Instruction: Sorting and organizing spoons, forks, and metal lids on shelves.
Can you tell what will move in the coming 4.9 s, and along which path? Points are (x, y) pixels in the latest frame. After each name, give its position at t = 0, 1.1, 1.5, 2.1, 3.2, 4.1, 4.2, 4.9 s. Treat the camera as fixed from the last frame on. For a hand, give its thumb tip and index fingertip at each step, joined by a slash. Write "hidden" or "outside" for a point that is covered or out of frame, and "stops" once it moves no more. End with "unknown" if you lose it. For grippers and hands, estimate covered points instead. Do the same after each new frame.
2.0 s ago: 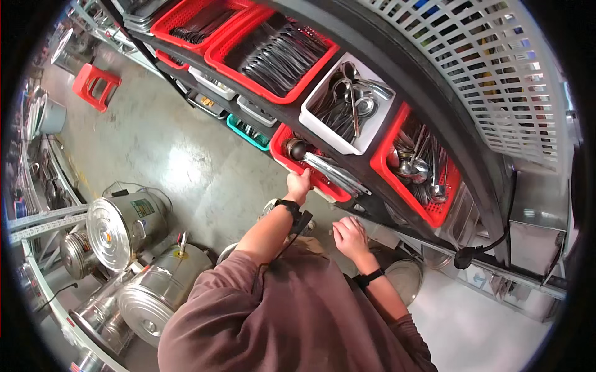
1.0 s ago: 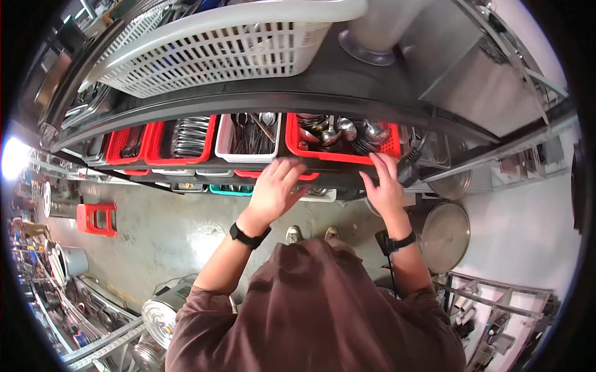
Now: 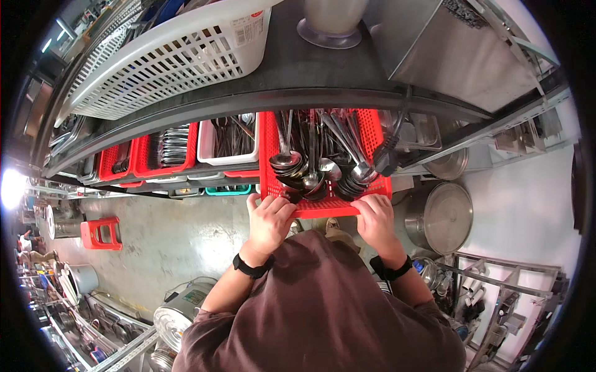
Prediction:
shallow red basket with a few ladles: (242, 174) (242, 174) (242, 174) (242, 174) (242, 174) (242, 174) (242, 174) (234, 184)
red basket full of ladles: (323, 160) (319, 151) (311, 149) (311, 149) (322, 123) stops
long-handled steel ladle: (286, 149) (283, 148) (297, 143) (303, 144) (282, 186) (317, 208) (319, 207) (320, 203)
left hand: (294, 213)/(294, 208) (298, 209)/(298, 208) (301, 208)/(301, 206) (302, 208)/(302, 208) (294, 183)/(295, 192) (259, 182)/(263, 188) (260, 180)/(264, 186) (268, 177)/(271, 180)
right hand: (359, 213)/(354, 203) (306, 182)/(292, 166) (305, 163)/(300, 153) (324, 164)/(326, 158) (303, 245)/(306, 241) (347, 215)/(351, 214) (350, 216)/(352, 214) (351, 212)/(352, 207)

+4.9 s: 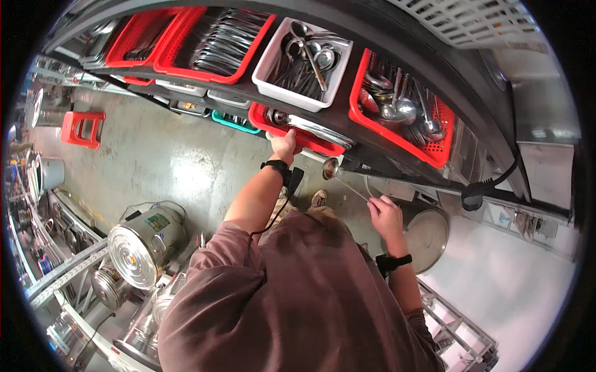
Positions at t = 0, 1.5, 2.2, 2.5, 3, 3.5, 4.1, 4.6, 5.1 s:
shallow red basket with a few ladles: (298, 129) (283, 139) (299, 123) (308, 124) stops
red basket full of ladles: (402, 108) (402, 108) (402, 108) (402, 108) (401, 117) (396, 145) (392, 147) stops
long-handled steel ladle: (346, 182) (302, 127) hidden hidden hidden hidden hidden hidden hidden
small steel ladle: hidden hidden hidden hidden hidden (411, 159) (408, 161) (406, 157) (363, 116)
left hand: (293, 129)/(294, 133) (291, 153)/(295, 158) (298, 117)/(301, 124) (312, 150)/(310, 151) (364, 128)/(363, 119) (332, 177)/(338, 172) (325, 181)/(333, 178) (327, 184)/(335, 180) (329, 184)/(336, 181)
right hand: (369, 204)/(371, 200) (326, 159)/(323, 151) (369, 179)/(368, 171) (408, 171)/(420, 160) (414, 155)/(415, 149) (395, 205)/(398, 200) (414, 176)/(416, 166) (414, 177)/(417, 169) (373, 133)/(376, 131)

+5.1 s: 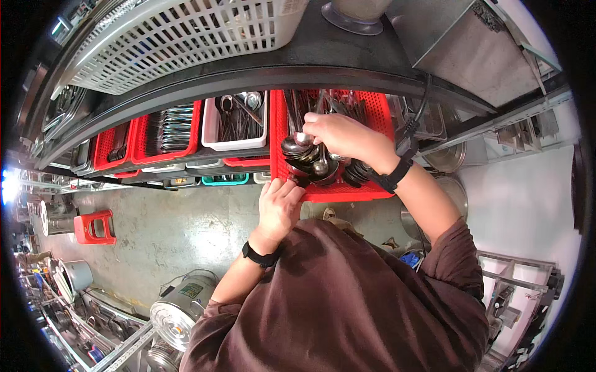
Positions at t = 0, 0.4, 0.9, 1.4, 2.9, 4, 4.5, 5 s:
red basket full of ladles: (332, 146) (333, 145) (332, 145) (333, 146) (332, 142) (331, 142) (336, 120) (332, 109)
steel ladle with shiny round bowl: (338, 151) (338, 151) (338, 151) (338, 151) (339, 138) (348, 142) hidden hidden
small thin-handled steel ladle: hidden hidden hidden hidden hidden (368, 165) (380, 171) (376, 157)
left hand: (300, 199)/(302, 194) (299, 200)/(303, 193) (299, 200)/(302, 195) (299, 200)/(302, 194) (300, 203)/(304, 194) (293, 200)/(299, 192) (299, 151)/(304, 145) (306, 138)/(308, 134)
right hand: (314, 140)/(316, 137) (306, 138)/(298, 133) (374, 166)/(374, 160) (378, 162)/(378, 160) (349, 143)/(349, 140) (374, 193)/(375, 182) (384, 188)/(386, 177) (384, 173)/(384, 162)

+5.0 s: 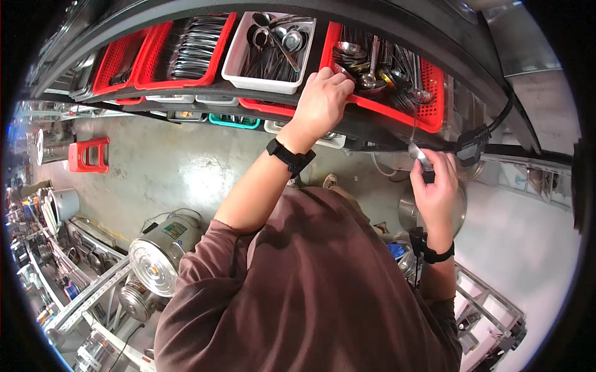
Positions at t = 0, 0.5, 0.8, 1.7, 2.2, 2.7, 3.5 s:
red basket full of ladles: (384, 76) (379, 70) (381, 71) (372, 88) (366, 90) (366, 91) (362, 84)
small thin-handled steel ladle: (415, 144) (410, 110) (408, 81) (333, 69) (397, 91) (391, 112) (340, 82)
left hand: (343, 98)/(347, 94) (352, 115)/(354, 93) (354, 109)/(354, 95) (330, 136)/(334, 133) (325, 143)/(330, 140) stops
right hand: (419, 163)/(424, 152) (415, 120)/(420, 111) (406, 86)/(411, 78) (346, 78)/(346, 68) (403, 108)/(407, 103) (400, 118)/(400, 103) (355, 94)/(358, 91)

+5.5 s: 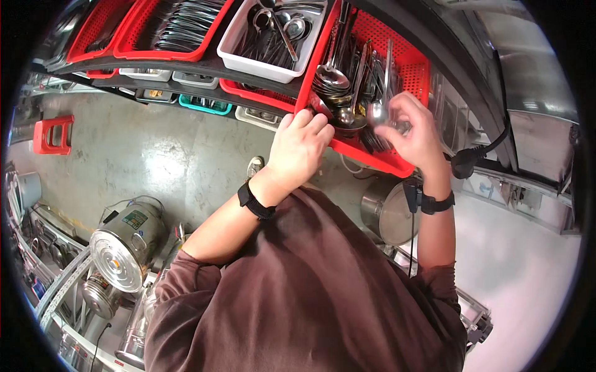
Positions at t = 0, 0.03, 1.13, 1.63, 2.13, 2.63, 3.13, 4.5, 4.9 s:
red basket full of ladles: (365, 88) (365, 88) (342, 88) (345, 84) (370, 73) (378, 74) (389, 86) (359, 75) (359, 75)
small thin-handled steel ladle: (380, 100) (381, 96) (338, 65) (338, 59) (338, 59) hidden hidden hidden hidden
left hand: (319, 141)/(323, 141) (320, 142)/(323, 141) (330, 143)/(331, 139) (329, 144)/(330, 140) (333, 121)/(336, 116) (334, 99)/(336, 96) (327, 123)/(339, 80) (92, 151)/(87, 137) (56, 116)/(53, 102)
right hand: (379, 132)/(393, 114) (377, 127)/(392, 110) (346, 77)/(342, 68) (359, 92)/(353, 68) (391, 146)/(392, 137) (392, 128)/(391, 121) (373, 126)/(378, 112) (95, 100)/(90, 99) (66, 80)/(62, 75)

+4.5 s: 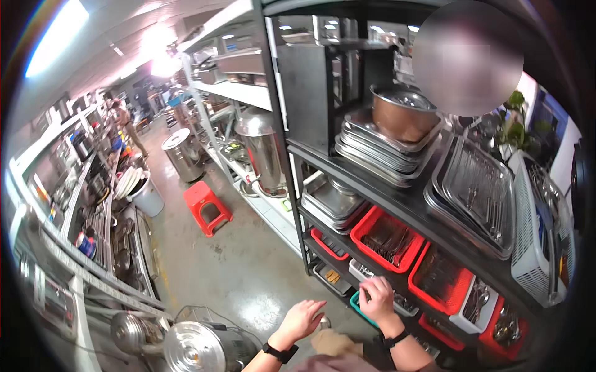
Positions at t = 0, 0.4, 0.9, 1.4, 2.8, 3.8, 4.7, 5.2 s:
red basket of spoons: (386, 239) (386, 239) (386, 239) (386, 239) (375, 254) (382, 247) (387, 238) (387, 238)
red basket of forks: (441, 278) (441, 278) (441, 278) (441, 278) (441, 278) (441, 278) (436, 281) (428, 297)
left hand: (322, 316)/(324, 303) (303, 258)/(306, 242) (312, 224)/(319, 204) (308, 224)/(318, 205) (339, 272)/(342, 272) (362, 255)/(365, 247) (403, 292)/(405, 290) (382, 319)/(387, 320)
right hand: (363, 290)/(363, 288) (335, 244)/(336, 237) (338, 239)/(349, 226) (335, 244)/(348, 225) (368, 296)/(367, 293) (385, 301)/(398, 288) (430, 310)/(431, 309) (411, 338)/(422, 331)

